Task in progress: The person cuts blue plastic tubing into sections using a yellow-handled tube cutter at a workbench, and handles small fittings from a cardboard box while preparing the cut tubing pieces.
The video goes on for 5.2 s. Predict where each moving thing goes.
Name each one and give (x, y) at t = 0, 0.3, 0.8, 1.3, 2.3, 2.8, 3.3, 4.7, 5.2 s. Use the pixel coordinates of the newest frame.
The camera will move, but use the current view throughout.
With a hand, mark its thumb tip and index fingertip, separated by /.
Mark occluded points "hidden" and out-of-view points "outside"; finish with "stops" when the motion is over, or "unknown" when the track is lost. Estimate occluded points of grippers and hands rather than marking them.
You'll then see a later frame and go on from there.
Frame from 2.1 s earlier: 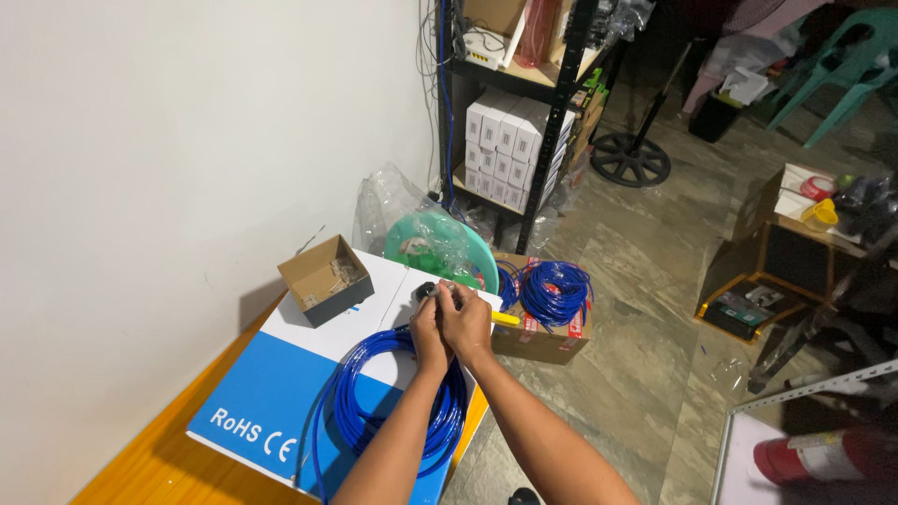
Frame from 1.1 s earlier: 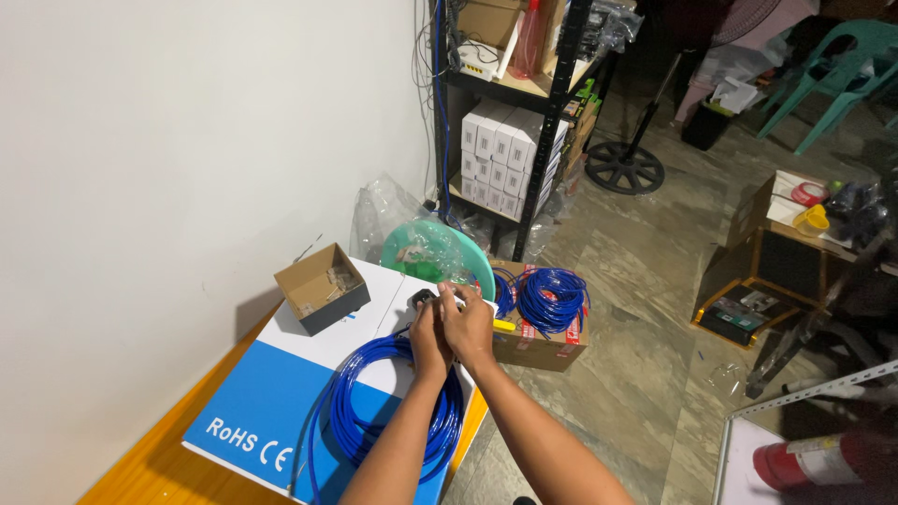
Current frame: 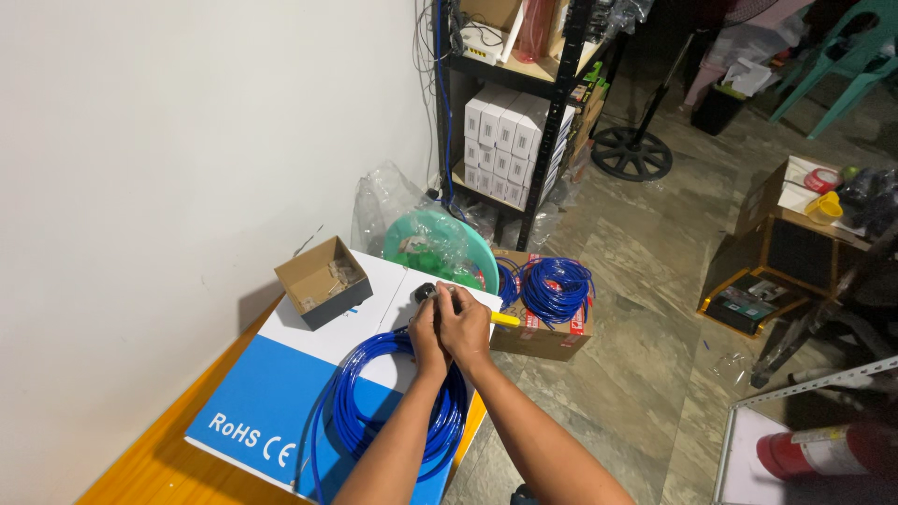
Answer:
yellow-handled cutter: (457, 314) (457, 314) (457, 314) (457, 314) (457, 314) (457, 314) (475, 316) (517, 301) (496, 307)
small clear fitting: hidden hidden hidden hidden hidden hidden (450, 281) (477, 275) (469, 280)
left hand: (445, 305)/(447, 298) (444, 300)/(446, 294) (447, 302)/(444, 290) (444, 299)/(444, 291) (443, 303)/(443, 298) (438, 299)/(442, 289) (442, 296)/(447, 281) (459, 294)/(461, 281) (457, 294)/(461, 284)
right hand: (439, 290)/(441, 288) (439, 290)/(442, 283) (437, 282)/(438, 271) (441, 280)/(445, 275) (435, 293)/(439, 283) (450, 297)/(470, 265) (480, 335)/(489, 304) (521, 327)/(520, 332) (499, 336)/(508, 305)

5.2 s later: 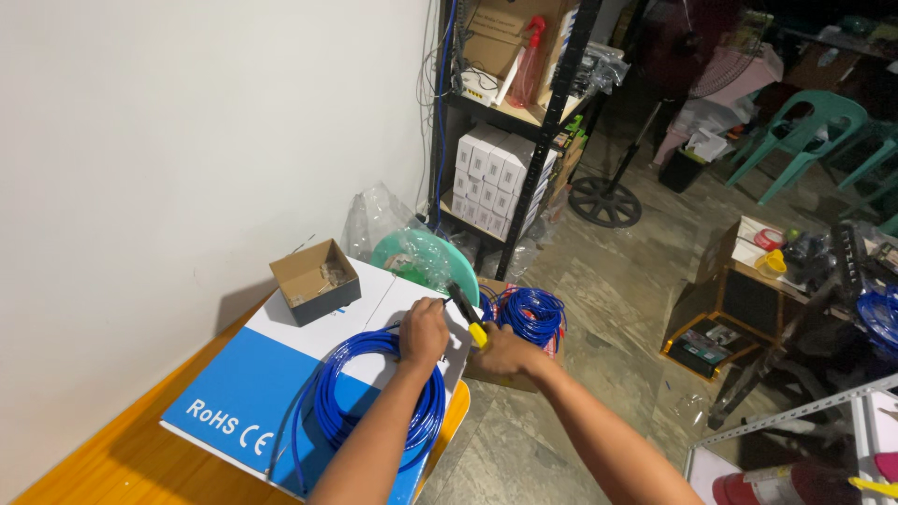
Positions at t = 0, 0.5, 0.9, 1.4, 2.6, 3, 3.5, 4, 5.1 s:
yellow-handled cutter: (474, 325) (466, 327) (458, 335) (457, 338) (452, 341) (452, 342) (452, 339) (452, 339) (465, 336)
left hand: (438, 310)/(443, 301) (421, 309)/(430, 300) stops
right hand: (475, 355)/(486, 327) (456, 356)/(487, 317) (443, 358)/(474, 318) (444, 364)/(480, 334) (443, 373)/(477, 329) (442, 373)/(478, 332) (441, 370)/(479, 338) (444, 368)/(479, 341) (460, 364)/(487, 334)

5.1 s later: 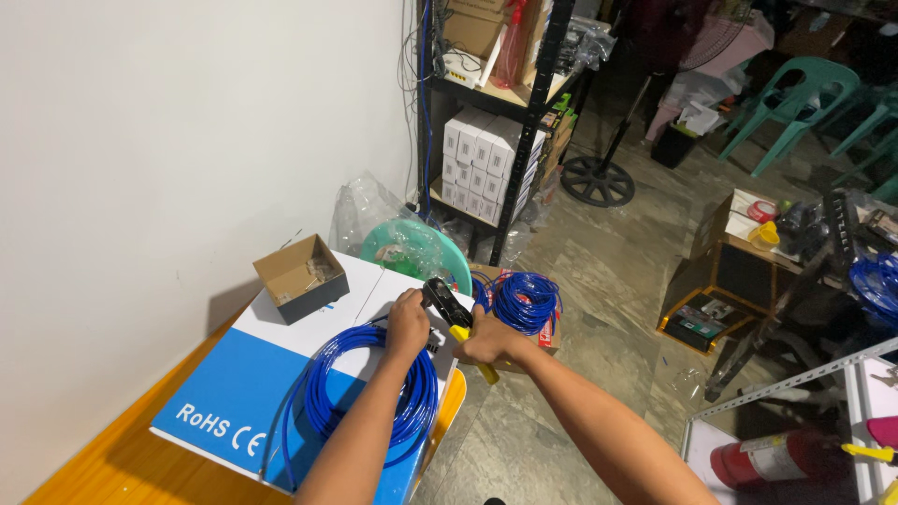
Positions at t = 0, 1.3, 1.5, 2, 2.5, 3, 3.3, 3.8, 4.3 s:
yellow-handled cutter: (459, 324) (454, 313) (454, 313) (453, 316) (453, 314) (453, 311) (464, 305) (456, 312) (427, 321)
small clear fitting: hidden hidden hidden hidden hidden hidden (431, 286) (441, 290) (449, 295)
left hand: (417, 305)/(424, 300) (414, 301)/(421, 297) (414, 301)/(420, 298) (411, 299)/(419, 291) (412, 301)/(420, 296) (414, 299)/(422, 292) (422, 294)/(427, 289) (428, 290)/(427, 283) (397, 325)/(379, 307)
right hand: (455, 352)/(481, 321) (463, 329)/(475, 322) (461, 329)/(473, 323) (443, 333)/(471, 307) (460, 328)/(475, 318) (456, 329)/(472, 316) (454, 322)/(469, 303) (437, 331)/(465, 290) (436, 314)/(455, 268)

